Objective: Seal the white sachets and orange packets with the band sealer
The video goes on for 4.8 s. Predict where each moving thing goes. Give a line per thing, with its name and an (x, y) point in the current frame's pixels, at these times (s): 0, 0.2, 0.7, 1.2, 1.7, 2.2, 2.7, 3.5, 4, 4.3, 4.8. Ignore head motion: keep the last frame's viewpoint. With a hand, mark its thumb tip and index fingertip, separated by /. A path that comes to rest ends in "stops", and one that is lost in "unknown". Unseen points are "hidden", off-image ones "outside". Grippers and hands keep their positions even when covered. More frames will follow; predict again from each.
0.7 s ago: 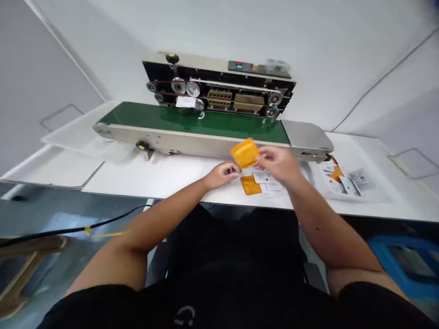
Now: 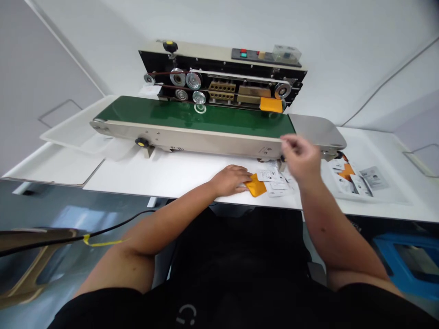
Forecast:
orange packet: (256, 186) (257, 188) (256, 188) (249, 164) (250, 170) (297, 108) (271, 106) stops
white sachet: hidden hidden hidden hidden hidden (267, 172) (267, 172) (249, 170) (292, 117) (286, 105) (263, 104)
left hand: (249, 191)/(254, 181) (249, 191)/(258, 183) (250, 191)/(253, 187) (242, 167)/(239, 166) (240, 171)/(243, 169) (241, 176)/(244, 171) (244, 179)/(246, 173) (239, 164)/(239, 166) (243, 173)/(242, 167) (244, 175)/(243, 170) (245, 181)/(246, 174)
right hand: (285, 142)/(281, 138) (257, 194)/(254, 179) (254, 197)/(253, 178) (262, 176)/(263, 165) (259, 171)/(258, 172) (304, 110)/(307, 105) (285, 160)/(278, 156) (278, 183)/(272, 179) (295, 120)/(297, 113) (289, 95)/(290, 103) (280, 186)/(276, 175)

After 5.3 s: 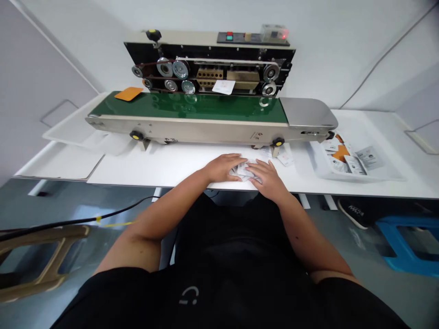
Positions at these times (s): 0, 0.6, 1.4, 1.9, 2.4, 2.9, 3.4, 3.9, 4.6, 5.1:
white sachet: (244, 171) (275, 111) (252, 87) (252, 87) (252, 87) (252, 87) (252, 87) (252, 87) hidden hidden
white sachet: hidden (249, 169) (248, 171) (269, 132) (272, 86) (246, 88) stops
white sachet: (285, 158) (285, 158) (285, 158) (285, 158) (285, 158) (284, 158) (281, 163) (289, 91) (248, 85) (248, 85)
white sachet: hidden hidden (256, 168) (256, 168) (256, 168) (256, 168) (256, 168) (249, 175) (243, 168) (290, 90)
left hand: (241, 181)/(248, 161) (239, 175)/(245, 161) (241, 175)/(244, 170) (235, 164)/(235, 157) (236, 164)/(229, 168) (241, 192)/(254, 175) (242, 188)/(254, 170) (239, 192)/(252, 176) (236, 166)/(239, 166) (237, 166)/(235, 163)
right hand: (251, 178)/(244, 169) (293, 117)/(290, 111) (264, 138)/(259, 134) (272, 124)/(272, 123) (279, 85)/(285, 83) (283, 167)/(284, 167) (291, 166)/(283, 162) (294, 88)/(296, 93) (252, 174)/(255, 176) (297, 97)/(297, 96)

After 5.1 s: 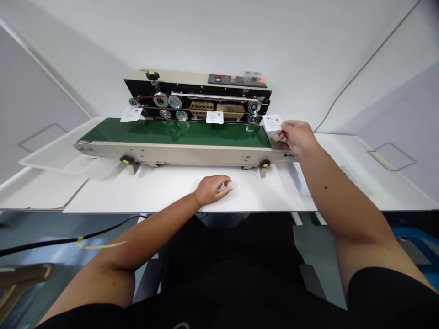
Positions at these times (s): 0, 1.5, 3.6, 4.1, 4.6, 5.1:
white sachet: (272, 122) (203, 117) hidden hidden hidden hidden
white sachet: hidden (265, 200) (193, 117) stops
bunch of white sachets and orange packets: (323, 176) (323, 176) (323, 176) (321, 171) (318, 167) (325, 149)
right hand: (279, 126)/(279, 126) (260, 211)/(258, 193) unknown

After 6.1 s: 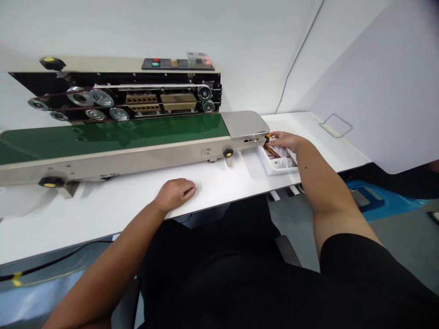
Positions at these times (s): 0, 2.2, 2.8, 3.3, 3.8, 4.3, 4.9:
bunch of white sachets and orange packets: (276, 148) hidden (215, 153) (195, 181) (193, 179) (189, 185) (191, 182)
left hand: (195, 188)/(192, 191) (195, 191)/(192, 196) (184, 181)/(183, 183) (195, 191)/(195, 172) (189, 184)/(189, 180) (176, 178)/(180, 176) (191, 197)/(198, 190)

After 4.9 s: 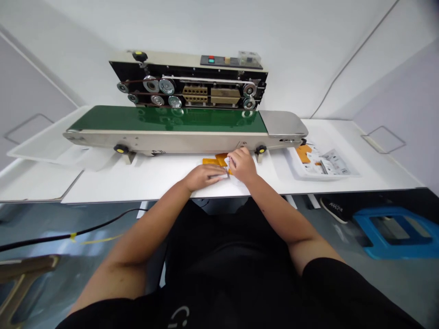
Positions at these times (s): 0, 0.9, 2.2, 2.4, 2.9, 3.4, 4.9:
white sachet: hidden (215, 173) (221, 110) stops
orange packet: hidden hidden (210, 168) (218, 174) (263, 116) (248, 103) (130, 111)
white sachet: hidden hidden hidden hidden (234, 165) (234, 165) (222, 159)
left hand: (222, 180)/(228, 176) (224, 182)/(230, 168) (219, 175)/(217, 152) (224, 182)/(222, 159) (215, 170)/(216, 161) (213, 176)/(217, 164) (215, 168)/(216, 163)
right hand: (232, 159)/(226, 160) (229, 170)/(224, 153) (233, 163)/(234, 155) (224, 168)/(225, 162) (271, 121)/(279, 116) (261, 103)/(265, 98) (235, 158)/(236, 155)

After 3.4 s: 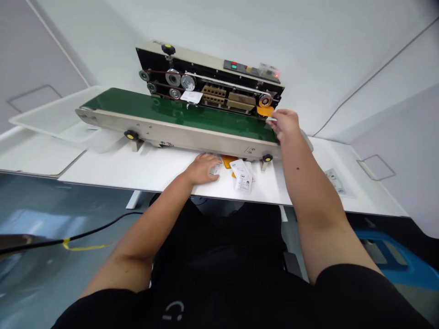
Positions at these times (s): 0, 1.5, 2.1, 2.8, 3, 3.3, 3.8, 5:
orange packet: (265, 111) (170, 99) (170, 99) (170, 99) (170, 99) (170, 99) hidden hidden
white sachet: (239, 168) (233, 160) (264, 112) (241, 110) stops
white sachet: (244, 183) (244, 183) (244, 183) (247, 177) (249, 177) (256, 169) (267, 114) (215, 103)
white sachet: hidden hidden hidden hidden hidden (240, 169) (238, 166) (261, 112)
left hand: (217, 176)/(222, 165) (222, 168)/(223, 163) (223, 173)/(226, 161) (237, 176)/(240, 164) (240, 171)/(238, 159) (240, 178)/(238, 160) (235, 167)/(237, 156) (239, 176)/(245, 173)
right hand: (274, 114)/(279, 110) (244, 161)/(245, 158) (269, 109)/(273, 111) (246, 184)/(252, 169) (248, 182)/(255, 170) (258, 175)/(261, 169) (273, 114)/(272, 113) (275, 110)/(274, 115)

